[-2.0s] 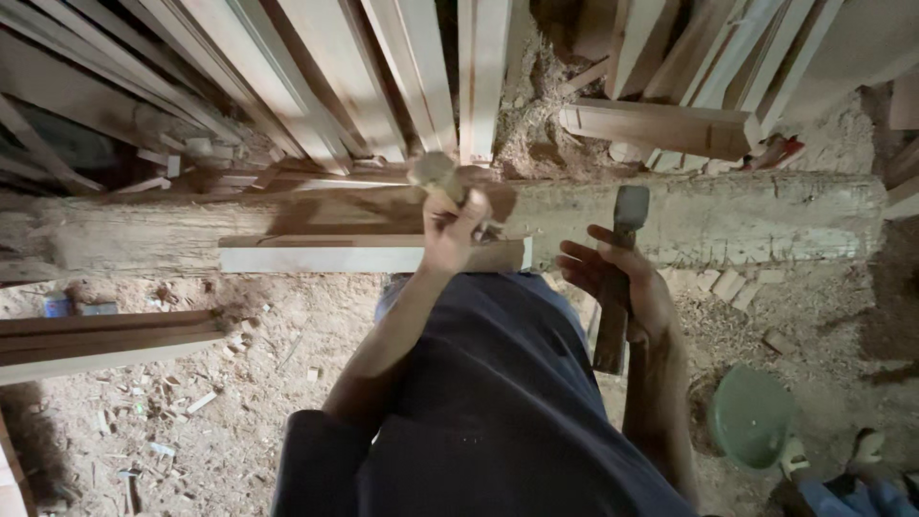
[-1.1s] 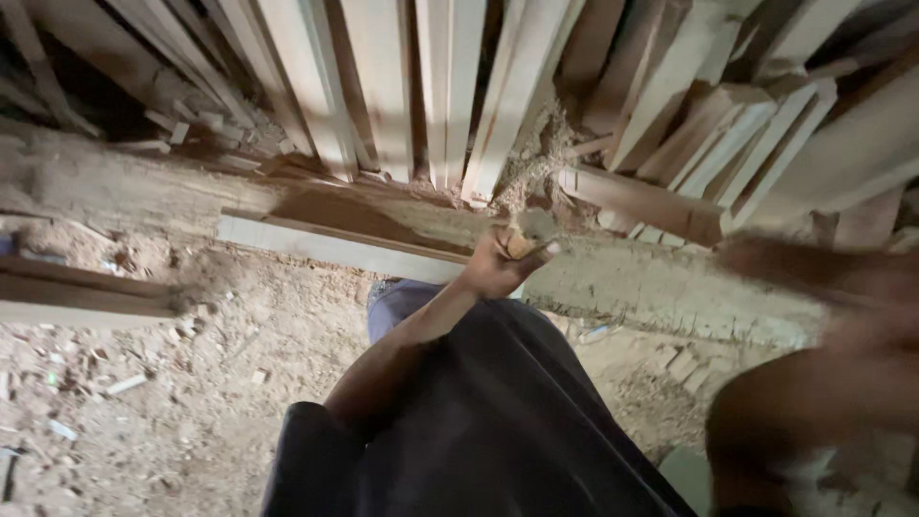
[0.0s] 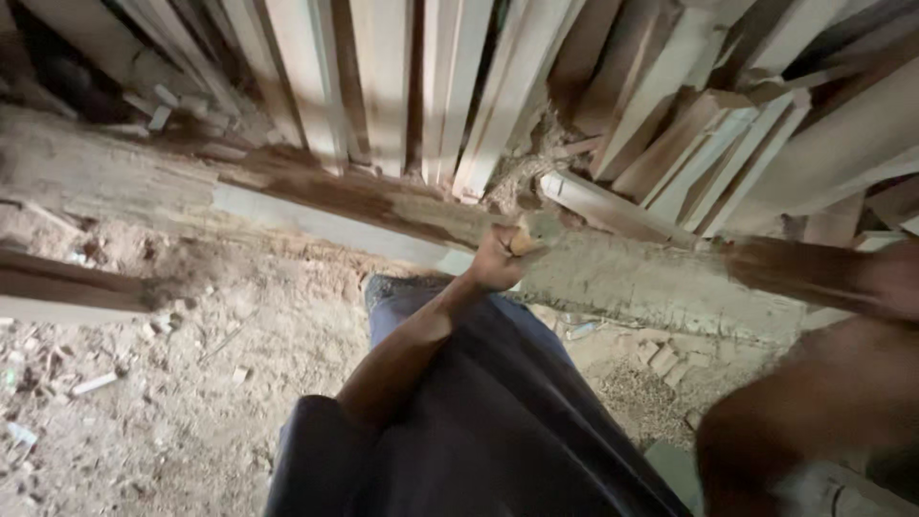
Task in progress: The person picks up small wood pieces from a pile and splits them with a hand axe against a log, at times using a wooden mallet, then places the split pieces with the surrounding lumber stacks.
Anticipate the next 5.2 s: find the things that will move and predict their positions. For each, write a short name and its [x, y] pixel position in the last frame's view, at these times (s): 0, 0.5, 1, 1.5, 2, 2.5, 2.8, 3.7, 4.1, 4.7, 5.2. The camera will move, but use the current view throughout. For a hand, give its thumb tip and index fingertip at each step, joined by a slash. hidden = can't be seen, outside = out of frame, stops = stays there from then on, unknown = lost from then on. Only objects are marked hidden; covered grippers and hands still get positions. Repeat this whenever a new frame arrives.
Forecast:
wooden-handled chisel: [523, 237] [548, 284] [397, 248] [322, 283] [376, 297] [473, 269] [487, 268] [372, 250] [184, 216] [270, 209] [276, 198]
hand axe: [811, 273] [784, 203] [690, 274] [602, 329] [601, 316] [681, 314] [741, 311] [614, 248] [557, 252] [437, 190] [397, 103]
notched pale wooden plank: [359, 234] [359, 234] [359, 234] [343, 267] [392, 284] [396, 268] stops
left hand: [547, 252]/[542, 255] [537, 296]/[536, 279] [439, 213]/[437, 220] [333, 290]/[340, 248] [404, 311]/[401, 267] [519, 271]/[506, 287] [532, 273]/[514, 289] [421, 230]/[412, 238] [234, 208]/[229, 214] [308, 213]/[297, 209] [308, 200]/[311, 190]
right hand: [797, 265]/[832, 267] [693, 224]/[699, 239] [626, 285]/[635, 297] [574, 345]/[587, 337] [573, 332]/[585, 334] [621, 327]/[635, 331] [659, 315]/[675, 323] [580, 275]/[593, 245] [527, 284]/[544, 275] [398, 229]/[409, 211] [238, 91]/[272, 39]

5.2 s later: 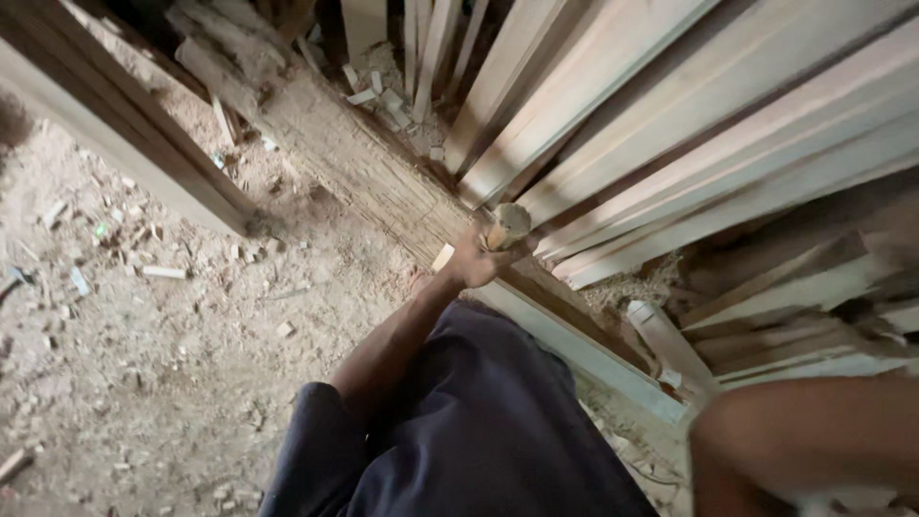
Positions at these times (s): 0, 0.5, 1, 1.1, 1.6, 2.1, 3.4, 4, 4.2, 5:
wooden-handled chisel: [500, 234] [497, 239] [491, 236] [492, 232] [430, 213] [435, 249] [437, 286] [380, 275] [385, 268] [424, 256]
hand axe: [754, 277] [848, 190] [588, 256] [588, 281] [571, 317] [546, 330] [599, 271] [529, 266] [535, 304] [521, 324]
notched pale wooden plank: [560, 329] [560, 329] [560, 329] [554, 323] [540, 340] [543, 367] [579, 337] [579, 337] [568, 346] [548, 349]
left hand: [528, 252]/[530, 243] [515, 254]/[520, 247] [509, 258]/[512, 243] [515, 263]/[518, 253] [452, 188]/[450, 202] [464, 239]/[450, 252] [467, 300]/[454, 297] [427, 265]/[416, 271] [436, 264]/[423, 264] [448, 259]/[437, 250]
right hand: [748, 263]/[800, 246] [736, 238]/[754, 221] [564, 278]/[573, 268] [557, 300]/[569, 290] [542, 330]/[559, 318] [530, 356]/[546, 342] [545, 296]/[571, 265] [507, 299]/[516, 286] [519, 324]/[532, 321] [504, 349]/[526, 338]

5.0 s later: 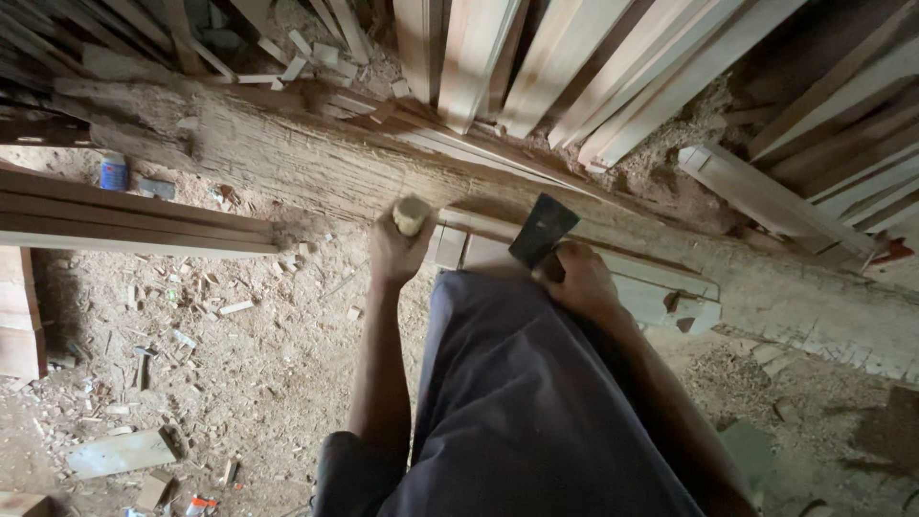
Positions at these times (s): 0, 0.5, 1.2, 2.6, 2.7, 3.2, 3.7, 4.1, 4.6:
wooden-handled chisel: [406, 223] [449, 150] [484, 154] [492, 135] [491, 136] [531, 202] [423, 236] [453, 228] [430, 222]
hand axe: [544, 241] [561, 239] [627, 56] [547, 63] [549, 42] [679, 204] [717, 268] [712, 268] [707, 268]
notched pale wooden plank: [574, 270] [573, 275] [592, 264] stops
left hand: [432, 215]/[418, 209] [479, 134]/[473, 150] [512, 157]/[513, 150] [528, 123]/[530, 98] [528, 130]/[530, 103] [571, 187]/[549, 165] [460, 234]/[441, 228] [478, 215]/[471, 205] [470, 201]/[448, 214]
right hand: [535, 275]/[556, 253] [547, 272]/[563, 251] [542, 111]/[563, 101] [559, 112]/[566, 57] [558, 95]/[565, 64] [640, 229]/[654, 219] [678, 280]/[715, 266] [672, 277]/[705, 266] [669, 277]/[704, 272]

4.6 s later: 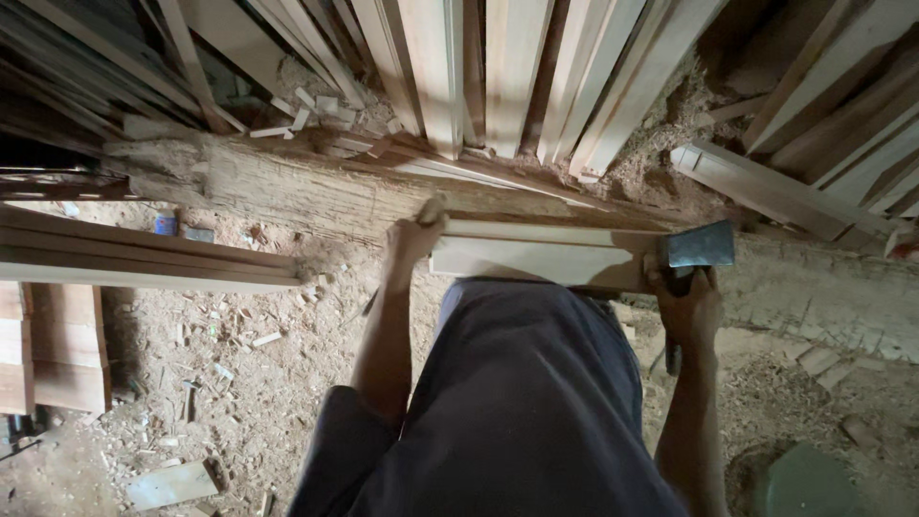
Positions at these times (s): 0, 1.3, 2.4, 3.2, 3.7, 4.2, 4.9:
wooden-handled chisel: [411, 241] [404, 226] [481, 240] [648, 211] [672, 218] [681, 215] [677, 223]
hand axe: [689, 263] [695, 261] [696, 324] [787, 343] outside [873, 173] [751, 150]
notched pale wooden plank: [549, 257] [546, 251] [539, 269] [521, 272] stops
left hand: [445, 218]/[429, 233] [434, 232]/[424, 221] [513, 248]/[501, 238] [684, 202]/[665, 223] [703, 223]/[695, 229] [711, 223]/[690, 222] [699, 225]/[678, 215]
right hand: [649, 275]/[688, 267] [650, 269]/[682, 259] [649, 328]/[671, 324] [733, 346]/[742, 349] outside outside [762, 199]/[780, 181]

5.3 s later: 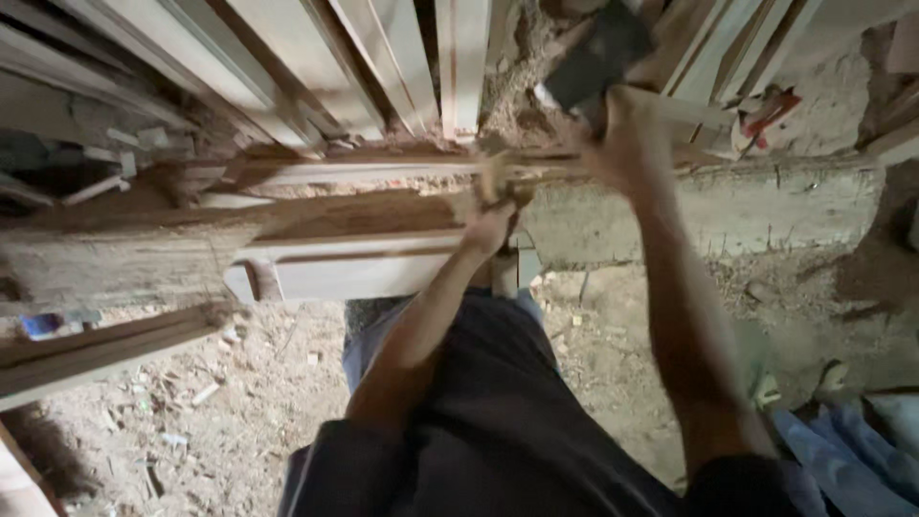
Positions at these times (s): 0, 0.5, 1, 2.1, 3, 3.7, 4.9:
wooden-handled chisel: [494, 187] [440, 206] [386, 191] [365, 272] [312, 254] [390, 174] [418, 209]
hand axe: [595, 75] [638, 230] stops
notched pale wooden plank: [381, 269] [381, 269] [381, 269] [407, 260] [439, 241] [573, 86] outside
pale wooden plank with saw cuts: [682, 118] [682, 118] [682, 118] [682, 118] [682, 118] [682, 118] [645, 102]
left hand: [531, 180]/[520, 195] [463, 217]/[451, 215] [398, 183]/[393, 157] [382, 263]/[384, 247] [333, 271]/[324, 221] [404, 182]/[409, 162] [432, 203]/[427, 185]
right hand: [585, 130]/[605, 102] [606, 240]/[620, 243] [601, 240]/[628, 236] [511, 261]/[525, 234] [556, 271]/[583, 229] [573, 118]/[578, 40] [666, 130]/[684, 111]

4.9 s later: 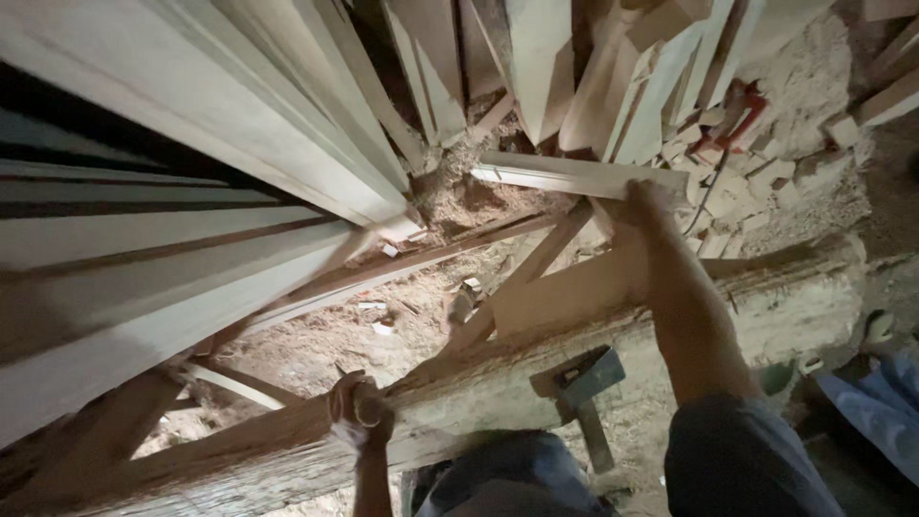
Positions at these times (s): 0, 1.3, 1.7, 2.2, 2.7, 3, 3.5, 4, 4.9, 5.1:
wooden-handled chisel: [362, 404] [360, 418] outside outside outside outside outside outside [385, 476] [394, 456]
hand axe: [589, 391] [589, 391] [589, 391] [589, 391] [589, 391] [589, 391] [586, 393] [583, 383] outside outside
pale wooden plank with saw cuts: [579, 178] [480, 483] outside outside outside outside outside stops
left hand: [376, 385]/[364, 375] [370, 418]/[364, 401] outside outside outside outside outside outside [421, 481]/[409, 472] [425, 466]/[416, 457]
right hand: [606, 215]/[622, 184] [598, 452]/[565, 403] outside outside outside outside/[296, 474] [550, 397]/[594, 387] [562, 415]/[568, 406] outside outside

